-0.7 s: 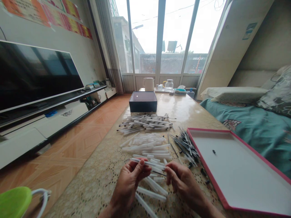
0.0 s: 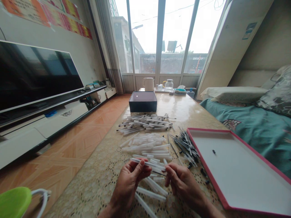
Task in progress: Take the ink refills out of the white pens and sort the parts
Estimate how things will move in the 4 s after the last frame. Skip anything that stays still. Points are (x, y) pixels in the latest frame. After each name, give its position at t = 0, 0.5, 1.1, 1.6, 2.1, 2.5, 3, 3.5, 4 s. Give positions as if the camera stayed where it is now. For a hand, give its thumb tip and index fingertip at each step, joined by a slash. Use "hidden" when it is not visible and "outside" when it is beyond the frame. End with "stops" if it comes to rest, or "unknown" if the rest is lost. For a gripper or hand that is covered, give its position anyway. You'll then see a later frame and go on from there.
pile of white pens: (146, 123) (146, 123) (146, 123) (146, 123) (146, 123) (144, 122) (145, 122) (145, 121) (147, 117)
left hand: (145, 162)/(146, 162) (144, 160)/(145, 160) (142, 159)/(139, 157) (151, 166)/(149, 160) (158, 182)/(162, 179) (156, 182)/(158, 179) (152, 184)/(161, 171) (130, 134)/(128, 125) (137, 125)/(136, 117)
right hand: (165, 168)/(163, 175) (163, 169)/(165, 170) (187, 156)/(189, 161) (178, 151)/(177, 154) (153, 133)/(152, 131) (150, 128)/(150, 125) (150, 129)/(150, 125) unknown

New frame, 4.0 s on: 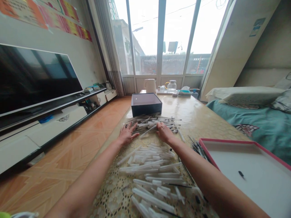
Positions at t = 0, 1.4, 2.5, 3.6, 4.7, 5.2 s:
white pen barrel: hidden hidden (172, 217) outside (137, 193) (140, 197)
black ink refill: (172, 213) (172, 213) hidden (186, 193) (174, 212) (177, 213)
small black pen tip: (241, 175) (236, 168) hidden hidden hidden hidden
pile of white pens: (150, 125) (155, 129) stops
bunch of empty white barrels: (150, 202) outside outside stops
left hand: (139, 133)/(137, 124) outside outside outside (132, 186)/(137, 190) (141, 191)/(143, 194)
right hand: (155, 131)/(156, 127) (237, 172)/(236, 172) (206, 211)/outside (204, 215)/outside outside outside

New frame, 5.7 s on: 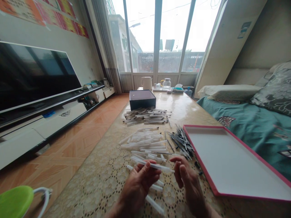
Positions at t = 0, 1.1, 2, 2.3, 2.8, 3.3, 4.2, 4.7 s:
white pen barrel: (155, 166) (146, 161) (147, 162) stops
small black pen tip: hidden (175, 156) (165, 163) (165, 164) stops
left hand: (150, 163)/(152, 163) (144, 160)/(145, 159) (147, 161)/(147, 160) (147, 162)/(148, 161) (148, 161)/(150, 161) stops

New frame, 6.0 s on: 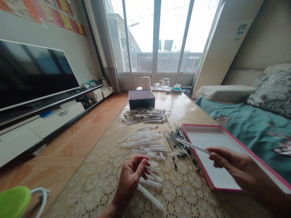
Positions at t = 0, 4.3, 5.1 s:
white pen barrel: (195, 147) (215, 174) (162, 170)
bunch of empty white barrels: (151, 180) (147, 157) (146, 160)
left hand: (148, 160)/(150, 160) (162, 154)/(163, 159) (149, 162)/(148, 166)
right hand: (211, 158)/(205, 153) (218, 174)/(212, 167) (170, 177)/(168, 176)

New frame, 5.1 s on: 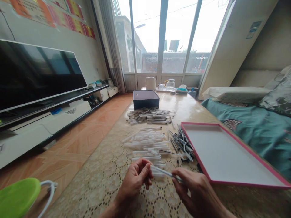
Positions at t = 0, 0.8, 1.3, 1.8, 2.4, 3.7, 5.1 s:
white pen barrel: (166, 173) (160, 175) (172, 167) (225, 173) hidden (231, 179) (231, 179)
black ink refill: hidden hidden hidden hidden hidden (180, 153) (167, 177)
left hand: (153, 164)/(151, 168) (153, 169)/(153, 173) (155, 169)/(155, 163) (141, 155)/(142, 154) (148, 161)/(148, 165) (147, 175)/(152, 178) (160, 174)/(161, 172)
right hand: (174, 180)/(171, 180) (169, 180)/(172, 188) (186, 175)/(181, 176) (226, 169)/(226, 173) (196, 159)/(193, 163) (178, 162)/(177, 166) (167, 183)/(164, 182)

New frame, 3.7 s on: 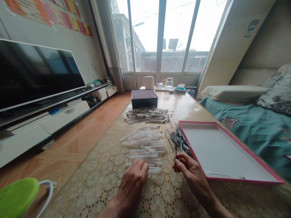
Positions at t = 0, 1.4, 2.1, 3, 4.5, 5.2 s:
white pen barrel: (149, 172) (149, 168) (142, 165) (144, 165) stops
black ink refill: (176, 151) (163, 175) hidden hidden hidden hidden
small black pen tip: hidden (175, 161) (175, 161) (163, 166) (164, 169) (164, 170)
left hand: (144, 173)/(149, 176) (156, 172)/(157, 170) (145, 165)/(146, 162) (149, 164)/(149, 162) (152, 166)/(153, 165) (152, 167)/(153, 165)
right hand: (174, 160)/(173, 164) (163, 181)/(160, 180) (173, 161)/(175, 163) (165, 170)/(162, 168) (164, 172)/(164, 175) (165, 172)/(164, 174)

